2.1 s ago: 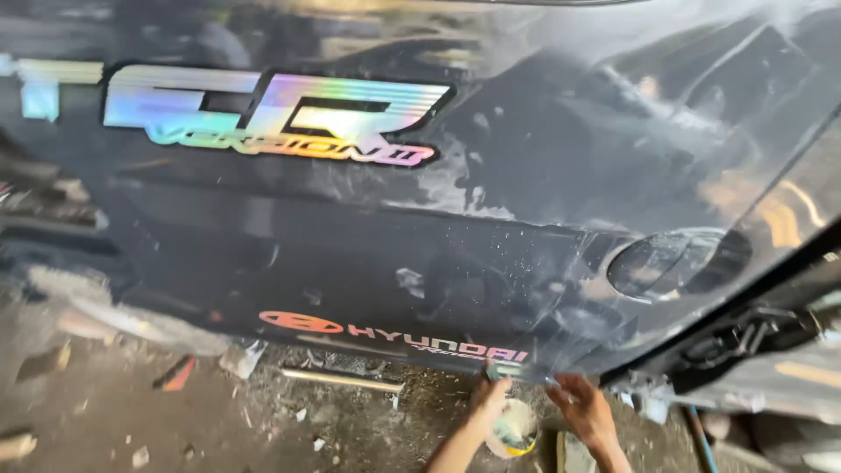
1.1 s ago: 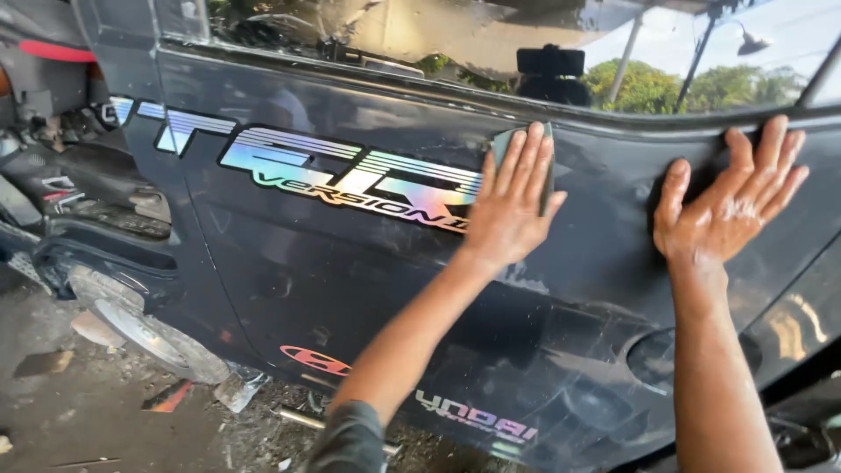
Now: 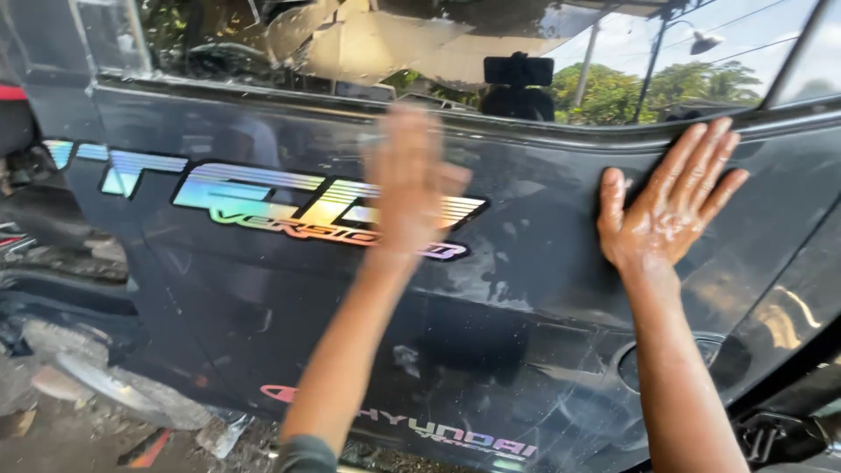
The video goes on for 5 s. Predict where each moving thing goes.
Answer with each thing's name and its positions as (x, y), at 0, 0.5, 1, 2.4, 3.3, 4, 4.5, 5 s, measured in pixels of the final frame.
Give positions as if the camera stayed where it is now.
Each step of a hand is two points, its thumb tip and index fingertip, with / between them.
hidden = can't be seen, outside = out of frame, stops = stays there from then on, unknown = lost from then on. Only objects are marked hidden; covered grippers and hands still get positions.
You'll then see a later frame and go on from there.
gray-green sandpaper sheet: (305, 136) (313, 134) (376, 109) (359, 128) (337, 133) (261, 117) (209, 121) (331, 134)
left hand: (464, 175)/(440, 122) (400, 139)/(354, 104) (440, 131)/(391, 93) (436, 155)/(402, 105) (346, 142)/(291, 104) (265, 117)/(209, 90) (292, 123)/(241, 90) (433, 153)/(384, 111)
right hand: (614, 164)/(696, 122) (600, 160)/(697, 121) (569, 166)/(658, 111) (557, 219)/(630, 155) (612, 196)/(658, 184) (633, 196)/(625, 222) (636, 205)/(698, 185) (626, 195)/(715, 166)

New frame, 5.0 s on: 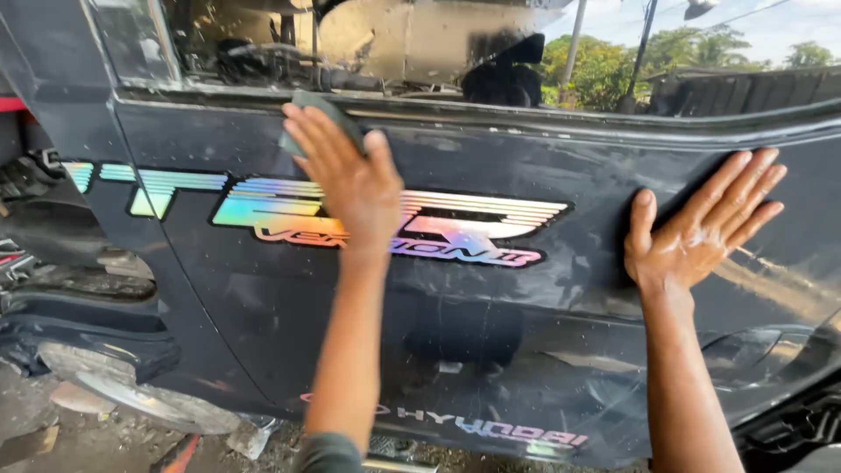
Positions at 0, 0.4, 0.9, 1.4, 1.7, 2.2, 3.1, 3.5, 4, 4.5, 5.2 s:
gray-green sandpaper sheet: (322, 129) (352, 124) (591, 272) (639, 216) (672, 178) (648, 189) (612, 205) hidden hidden hidden (513, 137)
left hand: (436, 146)/(381, 100) (460, 151)/(418, 101) (582, 265)/(600, 229) (423, 183)/(427, 132) (430, 145)/(424, 84) (437, 120)/(412, 62) stops
right hand: (648, 188)/(747, 154) (646, 179)/(746, 145) (587, 270)/(622, 240) (617, 225)/(649, 167) (619, 214)/(630, 140) (587, 199)/(597, 132) (611, 241)/(638, 174) (550, 222)/(564, 172) (558, 226)/(563, 162) (549, 204)/(576, 138) (441, 172)/(460, 124)

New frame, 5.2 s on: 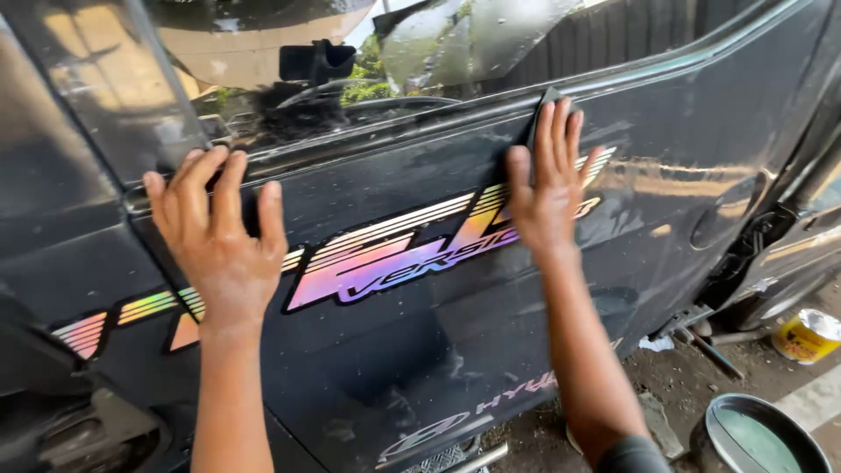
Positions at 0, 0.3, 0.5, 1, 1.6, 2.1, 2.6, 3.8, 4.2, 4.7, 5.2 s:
gray-green sandpaper sheet: (544, 125) (471, 159) (408, 152) (415, 169) (402, 164) (350, 214) (478, 179) (426, 202) (455, 188) (543, 152) (438, 169)
left hand: (285, 185)/(259, 161) (284, 185)/(248, 166) (295, 182)/(257, 161) (283, 180)/(248, 158) (293, 181)/(262, 161) (299, 183)/(261, 164) (296, 189)/(252, 168) (276, 177)/(250, 165) (281, 190)/(241, 165) (293, 181)/(246, 157) (275, 184)/(240, 162)
right hand: (472, 183)/(483, 131) (433, 211)/(431, 150) (449, 175)/(467, 124) (423, 215)/(420, 154) (411, 187)/(440, 139) (417, 219)/(407, 175) (476, 227)/(458, 184) (471, 250)/(428, 209) (487, 224)/(470, 186) (539, 198)/(528, 161) (425, 222)/(407, 185)

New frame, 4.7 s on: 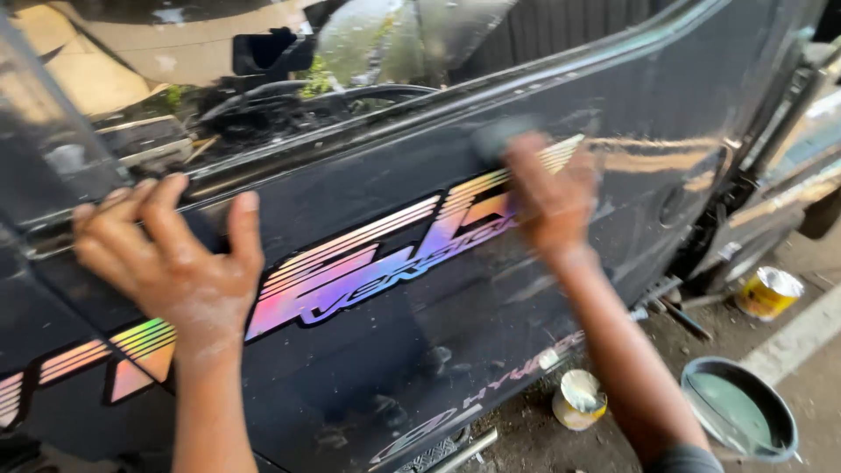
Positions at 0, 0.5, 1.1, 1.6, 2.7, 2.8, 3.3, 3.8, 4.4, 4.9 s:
gray-green sandpaper sheet: (506, 151) (399, 180) (349, 172) (224, 217) (499, 156) (426, 172) (313, 191) (265, 223) (353, 166) (420, 188)
left hand: (236, 213)/(175, 191) (211, 223)/(167, 199) (184, 239)/(166, 195) (168, 242)/(156, 197) (161, 240)/(150, 208) (165, 232)/(150, 207) (187, 222)/(145, 214) (184, 229)/(122, 223) (166, 239)/(148, 215) (200, 231)/(142, 219)
right hand: (507, 198)/(492, 163) (392, 236)/(367, 200) (362, 215)/(349, 164) (304, 247)/(282, 188) (449, 216)/(435, 178) (425, 228)/(421, 178) (378, 216)/(368, 170) (374, 221)/(353, 169) (393, 212)/(363, 175) (426, 237)/(401, 203)

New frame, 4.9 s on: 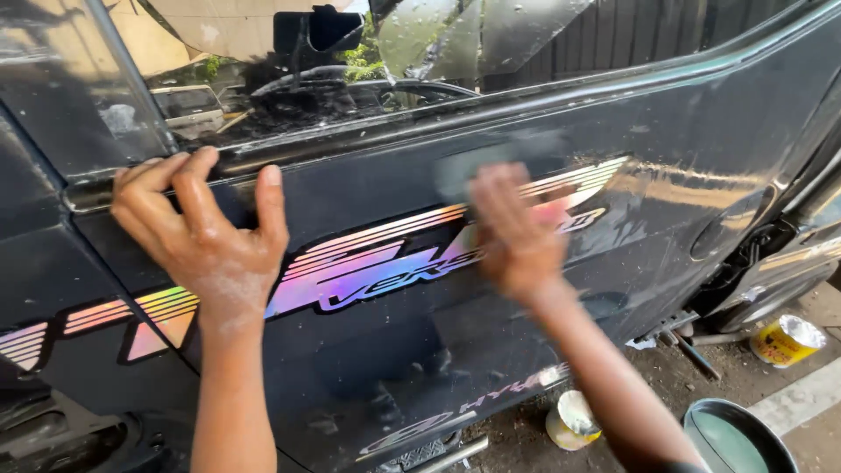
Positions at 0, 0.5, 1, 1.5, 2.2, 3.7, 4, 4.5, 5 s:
gray-green sandpaper sheet: (476, 177) (538, 124) (664, 99) (595, 131) hidden (201, 246) (76, 247) outside outside
left hand: (262, 184)/(210, 163) (248, 171)/(230, 164) (238, 178)/(206, 161) (365, 193)/(287, 156) (235, 302)/(140, 274) (195, 258)/(29, 254) (115, 263)/outside (73, 276)/outside outside
right hand: (472, 227)/(454, 189) (499, 187)/(498, 148) (575, 156)/(590, 113) (597, 179)/(590, 144) (509, 174)/(503, 169) (490, 141)/(488, 118) (485, 139)/(491, 135) (491, 143)/(493, 117) unknown

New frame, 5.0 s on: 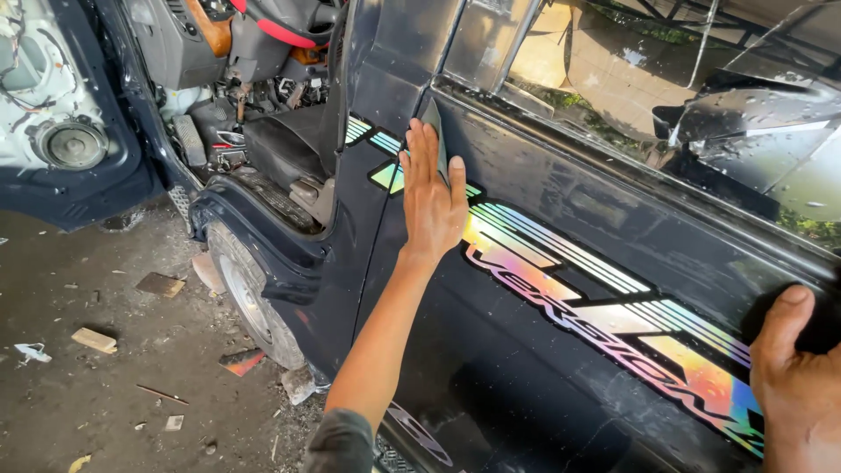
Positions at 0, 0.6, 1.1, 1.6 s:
gray-green sandpaper sheet: (432, 137) (521, 173) (458, 126) (535, 152)
left hand: (469, 143)/(438, 111) (514, 182)/(475, 137) (515, 172)/(481, 118) (541, 180)/(492, 131)

